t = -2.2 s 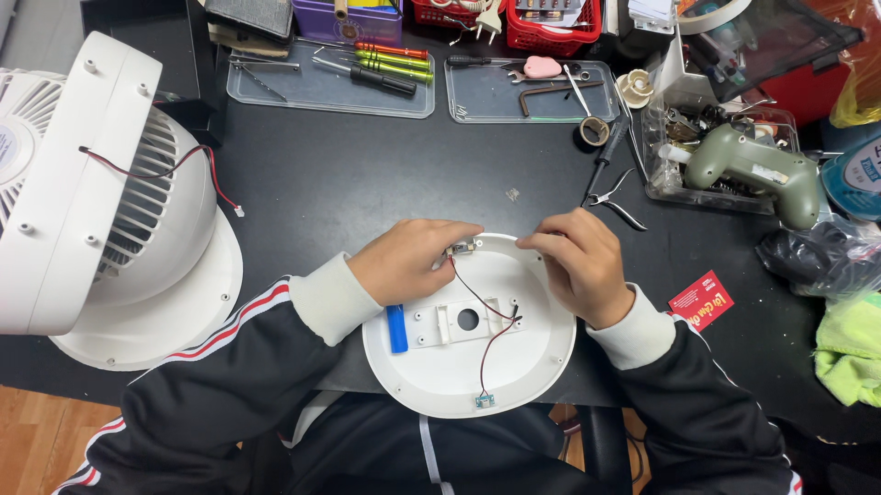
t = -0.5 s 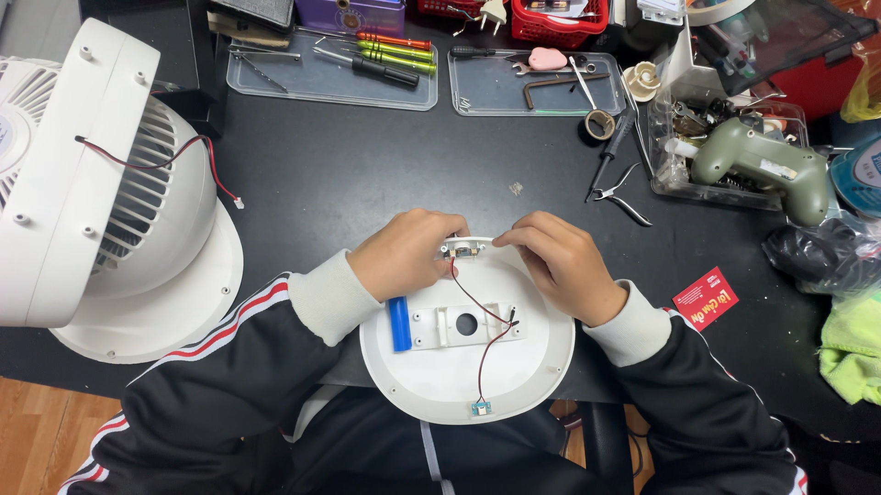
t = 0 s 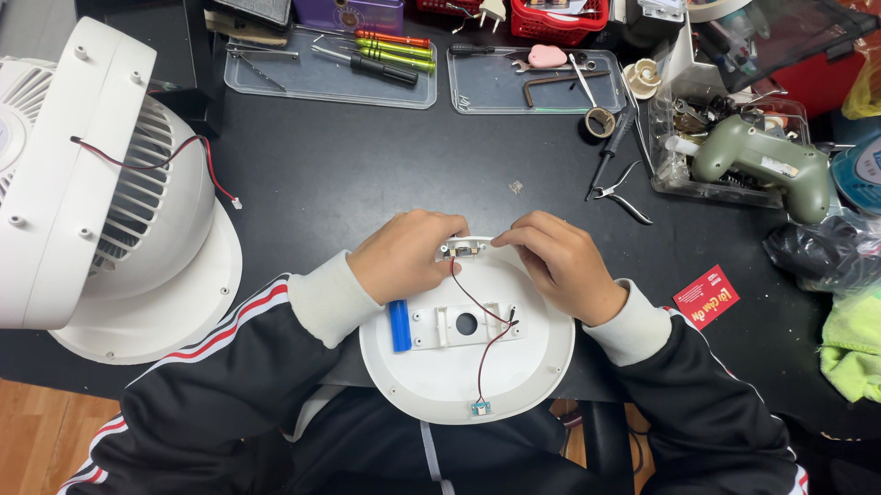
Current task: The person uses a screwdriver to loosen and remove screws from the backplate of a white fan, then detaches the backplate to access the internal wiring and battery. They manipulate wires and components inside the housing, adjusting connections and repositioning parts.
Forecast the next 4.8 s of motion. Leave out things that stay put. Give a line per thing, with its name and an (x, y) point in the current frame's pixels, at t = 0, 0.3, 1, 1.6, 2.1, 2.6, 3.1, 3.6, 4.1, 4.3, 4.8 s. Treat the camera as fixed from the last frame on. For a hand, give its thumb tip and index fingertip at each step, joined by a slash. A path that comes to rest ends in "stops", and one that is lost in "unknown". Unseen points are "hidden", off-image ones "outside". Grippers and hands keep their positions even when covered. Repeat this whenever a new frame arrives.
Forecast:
white fan backplate: (467, 330) (465, 330) (464, 332) (458, 320) (471, 348) (468, 332) (470, 321) (472, 319) (480, 328) (493, 295) (491, 292)
blue cylindrical battery: (399, 326) (399, 326) (399, 326) (399, 326) (399, 326) (399, 326) (399, 326) (399, 326) (399, 326) (399, 326) (439, 322)
left hand: (453, 265)/(463, 242) (452, 267)/(464, 239) (452, 265)/(458, 247) (434, 246)/(435, 239) (481, 280)/(475, 282) (477, 292)/(471, 295) (478, 277)/(461, 274) (473, 254)/(475, 243) (436, 244)/(442, 238) (437, 226)/(447, 218) (415, 307)/(441, 300)
right hand: (519, 237)/(497, 245) (518, 240)/(496, 247) (514, 240)/(495, 248) (512, 256)/(491, 221) (506, 282)/(506, 270) (505, 273)/(514, 270) (511, 268)/(504, 237) (509, 259)/(517, 251) (580, 225)/(547, 213) (571, 222)/(545, 218) (563, 218)/(530, 219)

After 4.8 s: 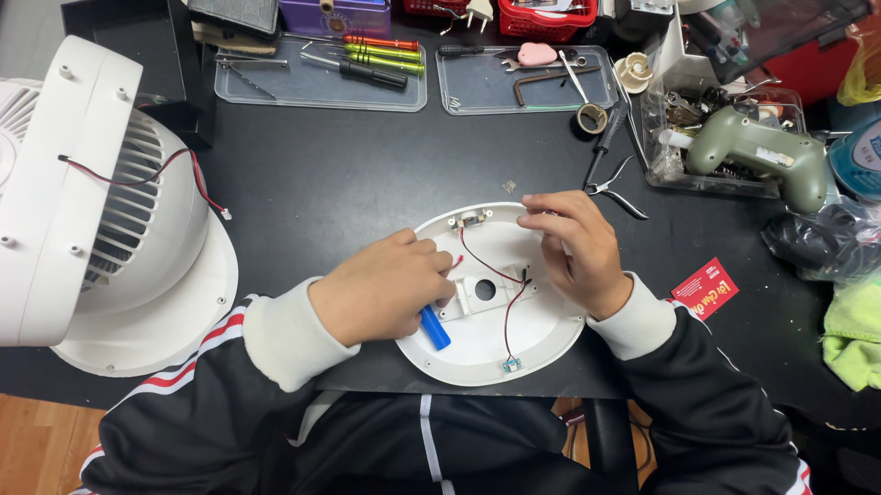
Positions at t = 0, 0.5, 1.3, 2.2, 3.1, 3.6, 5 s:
white fan backplate: (486, 293) (486, 293) (480, 294) (453, 286) (457, 286) (459, 288) (460, 293)
blue cylindrical battery: (432, 326) (471, 317) (545, 78) hidden (541, 86) stops
small red precision screwdriver: hidden hidden hidden (545, 117) (543, 176) (542, 181) (511, 187)
left hand: (410, 310)/(436, 302) (451, 322)/(468, 303) (449, 234)/(466, 209) (423, 228)/(440, 201) (416, 224)/(428, 204) (414, 226)/(426, 206) (408, 232)/(419, 221)
right hand: (553, 217)/(520, 219) (549, 242)/(514, 253) (555, 86)/(553, 70) (545, 113)/(523, 101) (536, 175)/(515, 170) (544, 178)/(512, 177) (511, 192)/(486, 176)

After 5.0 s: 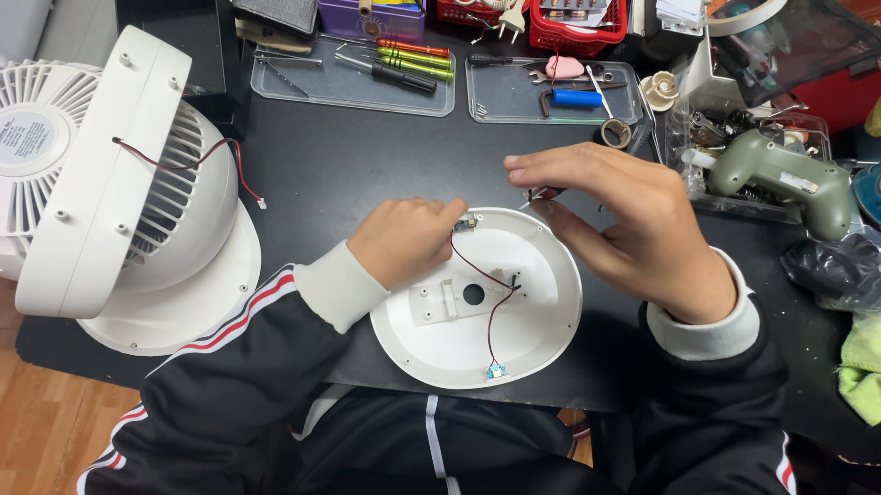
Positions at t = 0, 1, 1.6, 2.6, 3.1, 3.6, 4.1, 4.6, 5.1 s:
small red precision screwdriver: (542, 194) (537, 198) (533, 197) (560, 204) (556, 203) (575, 193) (570, 272) (586, 192) (518, 185)
left hand: (428, 233)/(440, 223) (427, 237)/(443, 226) (435, 237)/(445, 228) (442, 243)/(451, 226) (441, 243)/(446, 232) (445, 244)/(455, 223) (444, 237)/(450, 226) (444, 233)/(450, 213) (437, 232)/(472, 206)
right hand: (542, 198)/(519, 181) (537, 203)/(517, 184) (532, 206)/(514, 181) (469, 243)/(441, 198) (463, 247)/(436, 203) (473, 239)/(452, 189) (530, 282)/(504, 268) (561, 191)/(545, 174) (499, 203)/(509, 175)

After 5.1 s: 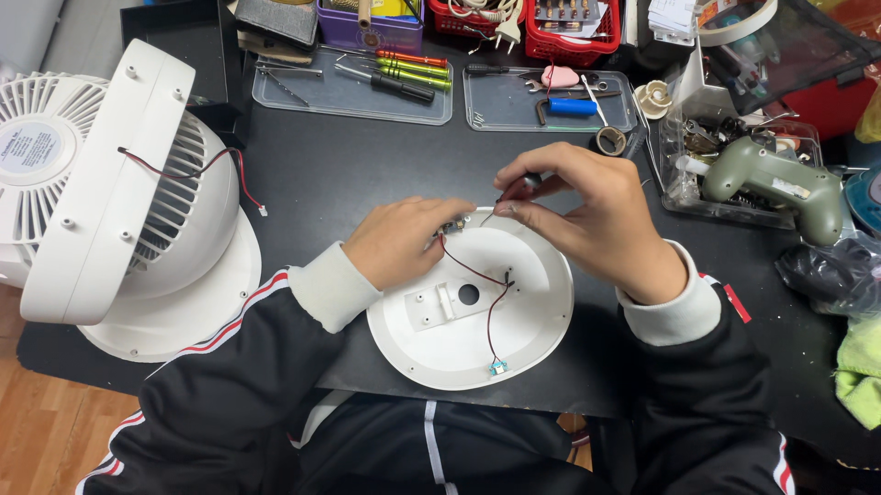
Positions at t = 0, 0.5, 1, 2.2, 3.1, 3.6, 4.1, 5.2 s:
white fan backplate: (469, 297) (469, 298) (461, 279) (465, 268) stops
small red precision screwdriver: (515, 191) (514, 195) (535, 181) hidden (517, 222) (525, 224) hidden (545, 183)
red and black backplate wires: (505, 286) (505, 286) (505, 286) (491, 244) stops
left hand: (436, 238)/(470, 212) (433, 237)/(469, 212) (422, 223)/(457, 193) (479, 250)/(469, 249) (474, 243)/(468, 246) (473, 243)/(473, 245) (481, 254)/(476, 253) (476, 247)/(479, 246)
right hand: (496, 208)/(505, 181) (486, 222)/(505, 188) (525, 186)/(511, 175) (503, 245)/(496, 229) (507, 228)/(501, 230) (496, 234)/(491, 235) (498, 240)/(500, 241) (513, 191)/(506, 187)

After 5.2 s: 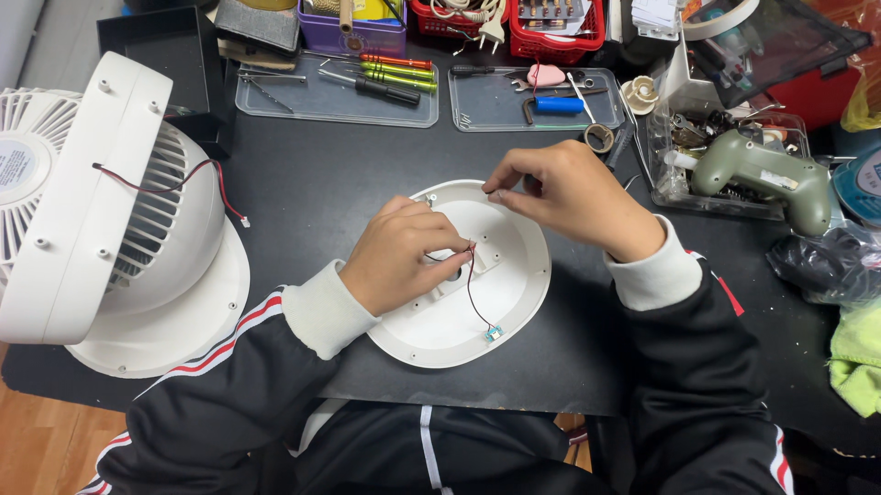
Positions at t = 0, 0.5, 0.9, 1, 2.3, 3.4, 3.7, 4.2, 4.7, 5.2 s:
small red precision screwdriver: (531, 184) (583, 122) hidden hidden hidden hidden (528, 251) (536, 248) (534, 251) (529, 256)
right hand: (500, 193)/(492, 189) (563, 123)/(552, 115) (872, 37)/(874, 19) outside (494, 252)/(495, 254) (492, 250)/(487, 256) (492, 268)/(495, 264) (500, 263)/(498, 262) (499, 265)/(495, 261) (488, 271)/(484, 268)

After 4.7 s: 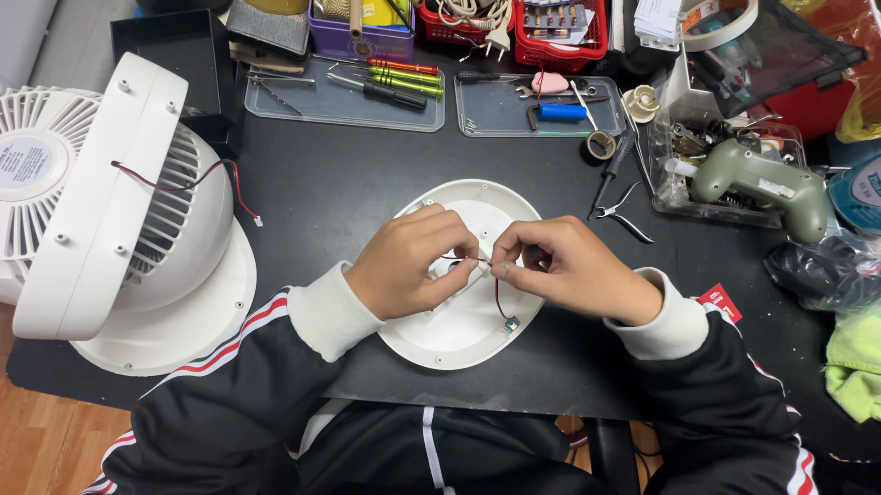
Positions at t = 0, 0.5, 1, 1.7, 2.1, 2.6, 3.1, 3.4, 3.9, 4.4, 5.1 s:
red and black backplate wires: (489, 263) (485, 265) (486, 275) (473, 272) (480, 271) (482, 274) (483, 274) (482, 273) (480, 266) (480, 269) (482, 276)
left hand: (472, 258)/(471, 260) (476, 256)/(480, 257) (483, 266)/(477, 278) (477, 264)/(469, 267) (476, 267)/(470, 270) (476, 277)/(465, 281) (476, 282)/(464, 286) (477, 281)/(465, 286) (472, 255)/(465, 262) (477, 269)/(464, 270) (474, 270)/(462, 276)

